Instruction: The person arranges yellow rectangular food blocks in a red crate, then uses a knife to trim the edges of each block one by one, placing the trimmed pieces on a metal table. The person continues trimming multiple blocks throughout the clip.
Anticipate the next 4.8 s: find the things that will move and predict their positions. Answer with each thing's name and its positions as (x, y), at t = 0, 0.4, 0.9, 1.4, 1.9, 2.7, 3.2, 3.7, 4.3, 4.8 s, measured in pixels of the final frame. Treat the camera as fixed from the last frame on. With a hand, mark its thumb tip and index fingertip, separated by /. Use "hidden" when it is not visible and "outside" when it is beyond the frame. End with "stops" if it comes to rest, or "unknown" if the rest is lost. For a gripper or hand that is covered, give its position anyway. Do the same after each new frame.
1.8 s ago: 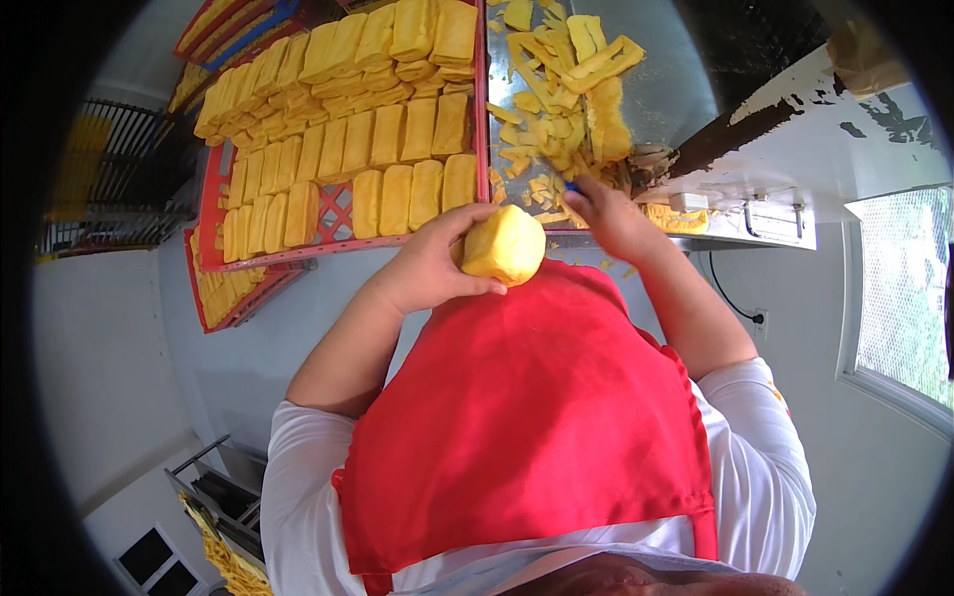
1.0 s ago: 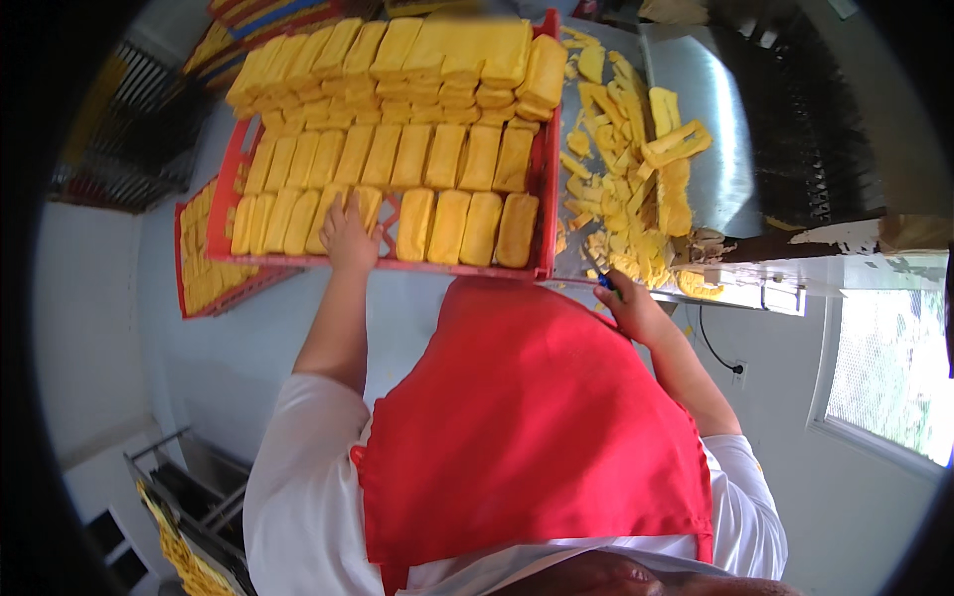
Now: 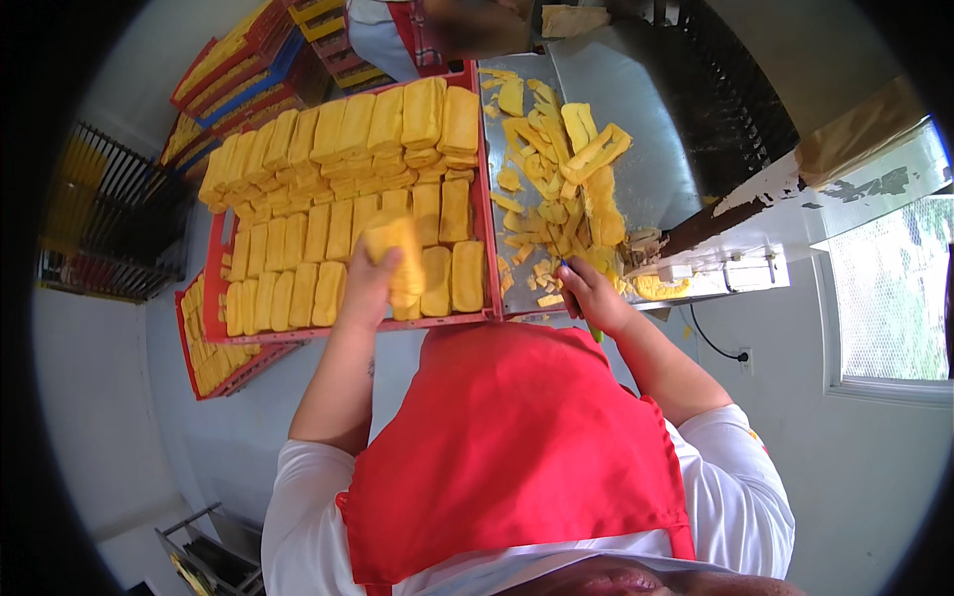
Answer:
knife with green and blue handle: (566, 271) (545, 297) (594, 269) (593, 250) (558, 281) (565, 290) (576, 275) (581, 304) (600, 281) (604, 285)
yellow bread block: (395, 258) (520, 276) (571, 332) (590, 264) (524, 284) (547, 304) (534, 341) (350, 289) (365, 296) (365, 296)
yellow bread block: (405, 305) (405, 305) (405, 305) (405, 305) (405, 305) (405, 305) (405, 305) (405, 305) (410, 278) (411, 269)
left hand: (394, 249)/(389, 227) (522, 311)/(499, 243) (544, 364)/(542, 293) (536, 297)/(532, 239) (476, 253)/(492, 247) (512, 310)/(483, 255) (516, 357)/(497, 289) (364, 300)/(336, 273) (420, 286)/(384, 263) (392, 275)/(387, 245)
right hand: (562, 269)/(562, 285) (550, 311)/(547, 299) (589, 280)/(594, 287) (572, 272)/(559, 237) (542, 311)/(535, 271) (567, 307)/(565, 283) (574, 284)/(580, 288) (578, 314)/(584, 308) (584, 292)/(587, 288) (592, 293)/(595, 295)

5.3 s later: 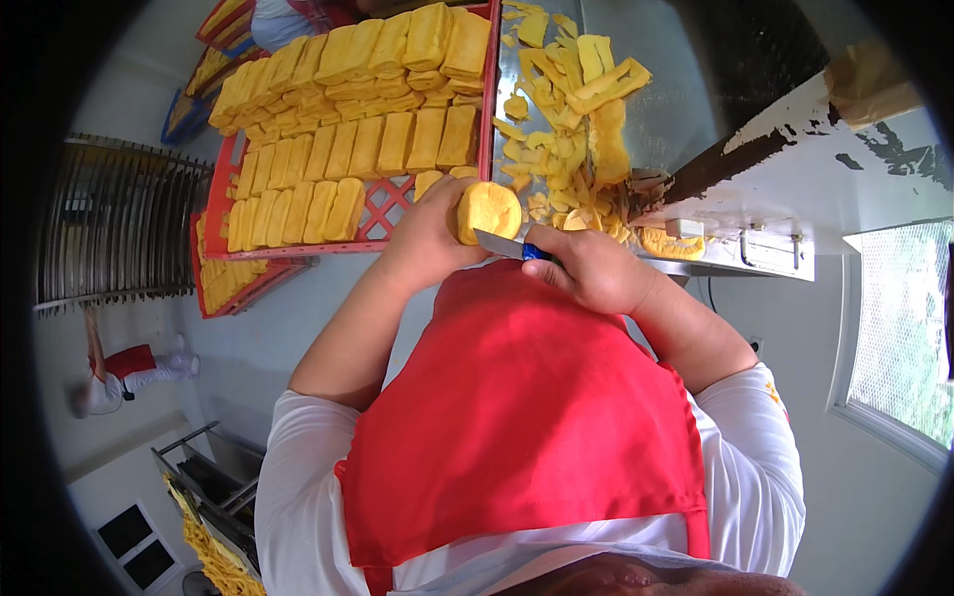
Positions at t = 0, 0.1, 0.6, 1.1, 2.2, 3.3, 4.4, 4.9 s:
knife with green and blue handle: (529, 252) (536, 254) (582, 232) (573, 212) (584, 195) (567, 225) (580, 229) (557, 215)
yellow bread block: (487, 213) (493, 227) (518, 233) (521, 234) (488, 201) (454, 223) (361, 205) (361, 205)
yellow bread block: (428, 183) (428, 183) (428, 183) (428, 183) (428, 183) (428, 183) (430, 202) (407, 201)
left hand: (493, 248)/(481, 186) (496, 262)/(488, 199) (517, 274)/(515, 218) (507, 254)/(510, 200) (519, 249)/(490, 172) (469, 239)/(450, 196) (437, 216)/(413, 177) (406, 206)/(398, 175)
right hand: (529, 267)/(534, 249) (534, 270)/(540, 249) (577, 232)/(577, 241) (547, 229)/(554, 213) (562, 218)/(562, 199) (567, 235)/(573, 246) (569, 243)/(572, 235) (555, 216)/(546, 206)

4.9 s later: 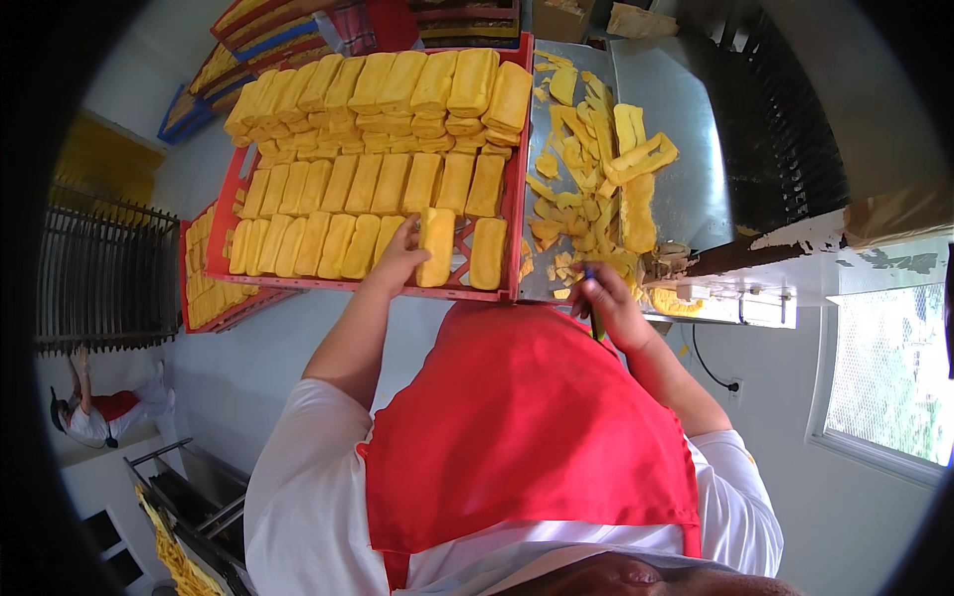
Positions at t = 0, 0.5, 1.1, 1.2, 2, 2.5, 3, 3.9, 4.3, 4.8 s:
knife with green and blue handle: (589, 277) (513, 258) (515, 291) (565, 263) (556, 240) (509, 246) (486, 248) (510, 293) (573, 292) (596, 290)
yellow bread block: (435, 246) (431, 244) (461, 273) (473, 310) (490, 228) (397, 180) (388, 189) (468, 262) (503, 292) (457, 233)
left hand: (433, 251)/(424, 216) (455, 281)/(447, 220) (460, 321)/(475, 253) (463, 333)/(487, 269) (483, 217)/(508, 223) (386, 159)/(428, 159) (408, 196)/(421, 167) (464, 295)/(470, 237) (492, 313)/(506, 267) (433, 206)/(462, 208)
right hand: (588, 279)/(577, 268) (512, 272)/(512, 264) (522, 298)/(531, 282) (557, 277)/(564, 274) (524, 248)/(537, 214) (512, 300)/(518, 265) (505, 301)/(507, 256) (528, 323)/(538, 288) (578, 316)/(587, 309) (602, 309)/(605, 315)

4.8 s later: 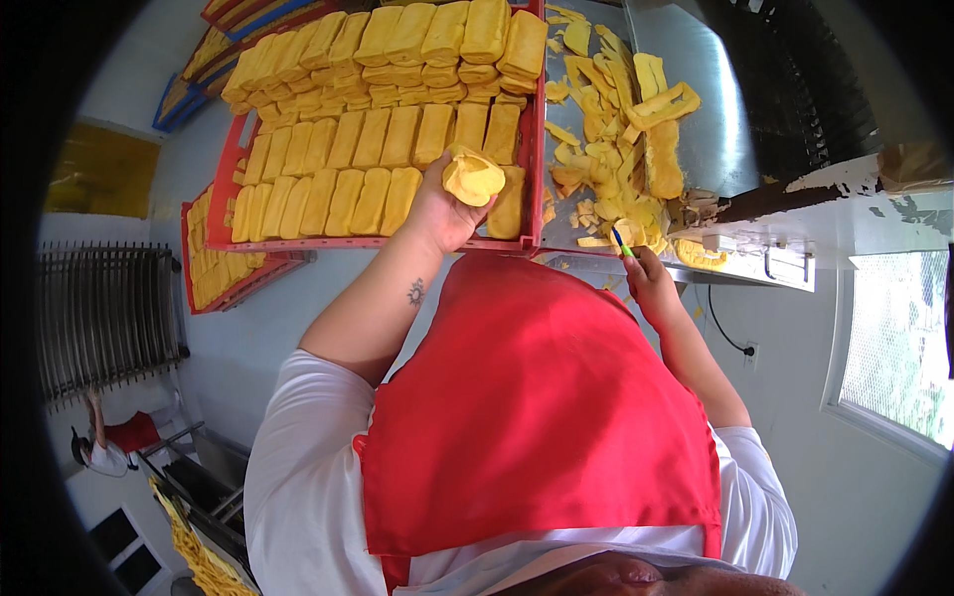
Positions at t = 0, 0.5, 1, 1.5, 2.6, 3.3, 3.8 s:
knife with green and blue handle: (617, 238) (642, 267) (669, 287) (678, 286) (647, 232) (658, 219) (653, 272)
yellow bread block: (473, 177) (441, 198) stops
yellow bread block: (507, 206) (507, 206) (507, 187) (487, 187) (625, 268) (659, 274) (629, 282)
left hand: (445, 152)/(476, 154) (422, 171)/(403, 172) (508, 202)/(485, 173) (496, 210)/(454, 166) (603, 306)/(593, 238) (661, 288)/(635, 226) (630, 306)/(609, 233)
right hand: (625, 258)/(627, 265) (655, 287)/(653, 281) (681, 308)/(679, 298) (690, 309)/(687, 297) (663, 248)/(653, 253) (676, 261)/(664, 235) (681, 294)/(679, 268)

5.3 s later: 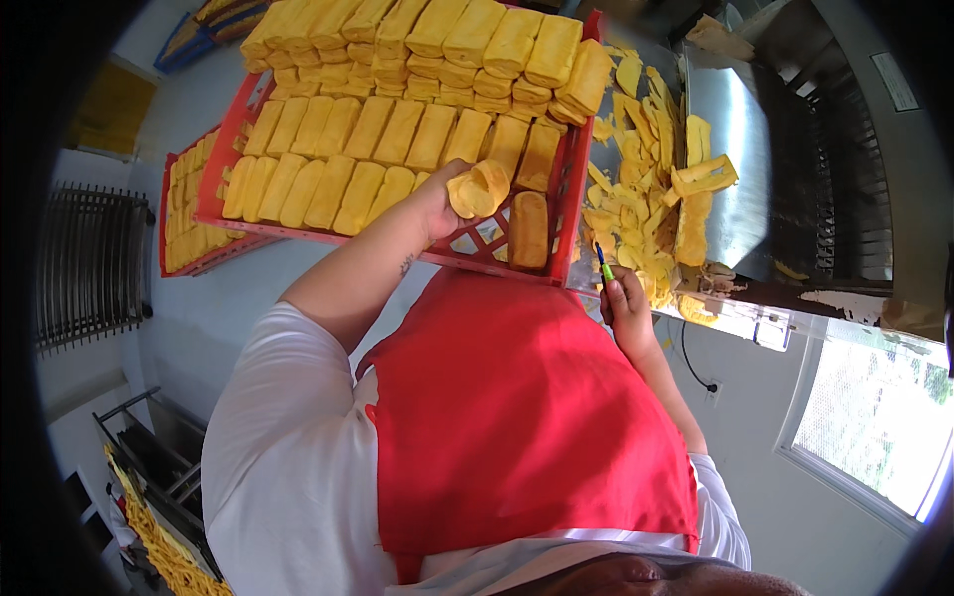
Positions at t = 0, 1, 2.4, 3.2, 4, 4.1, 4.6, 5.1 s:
knife with green and blue handle: (601, 255) (574, 263) (441, 151) (360, 128) (372, 124) (377, 121) (394, 108) (379, 215)
yellow bread block: (479, 189) (470, 211) hidden (461, 208) stops
row of five yellow bread blocks: (313, 127) (313, 127) (313, 127) (313, 127) (318, 129) (317, 129) (307, 123) (289, 195)
left hand: (469, 164)/(489, 176) (482, 239)/(495, 212) (272, 149)/(258, 127) (282, 137)/(276, 128) (281, 134)/(272, 131) (280, 130)/(274, 127) (263, 125)/(267, 119) (248, 205)/(241, 178)
right hand: (609, 283)/(601, 277) (583, 288)/(579, 278) (430, 175)/(448, 171) (366, 151)/(379, 133) (367, 147)/(389, 134) (368, 146)/(390, 134) (373, 138)/(387, 130) (369, 239)/(382, 228)

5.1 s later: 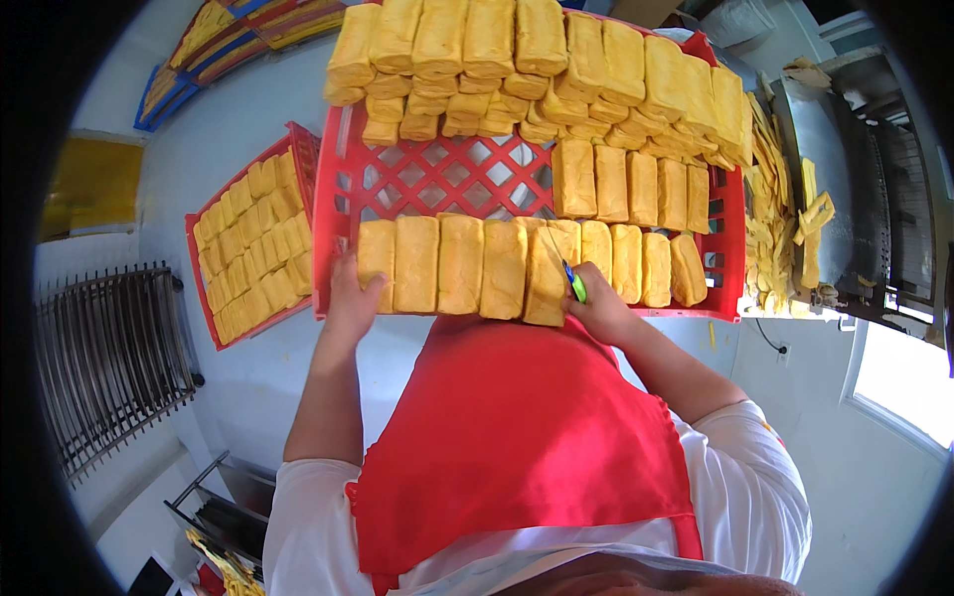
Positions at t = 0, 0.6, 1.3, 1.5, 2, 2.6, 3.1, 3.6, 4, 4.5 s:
knife with green and blue handle: (569, 273) (692, 194) (717, 207) (756, 254) (739, 281) (786, 316) (792, 335) (789, 319) (779, 297) (805, 320)
row of five yellow bread blocks: (642, 189) (634, 186) (633, 188) (667, 219) (663, 275) (655, 256) stops
yellow bread block: hidden hidden hidden hidden hidden (775, 288) (791, 302) (784, 315) (786, 320) (802, 329)
left hand: (378, 277)/(353, 243) (559, 165)/(536, 141) (561, 162)/(541, 157) (587, 196)/(563, 184) (589, 268)/(573, 252) (781, 326)/(773, 271) (781, 335)/(795, 290) (784, 345)/(786, 297) (779, 349)/(792, 306) (814, 333)/(810, 296)
right hand: (566, 300)/(574, 286) (687, 213)/(695, 209) (690, 223)/(698, 222) (725, 264)/(733, 261) (722, 300)/(742, 295) (762, 323)/(780, 311) (793, 353)/(795, 331) (792, 335)/(789, 319) (786, 303)/(771, 309) (797, 341)/(809, 301)

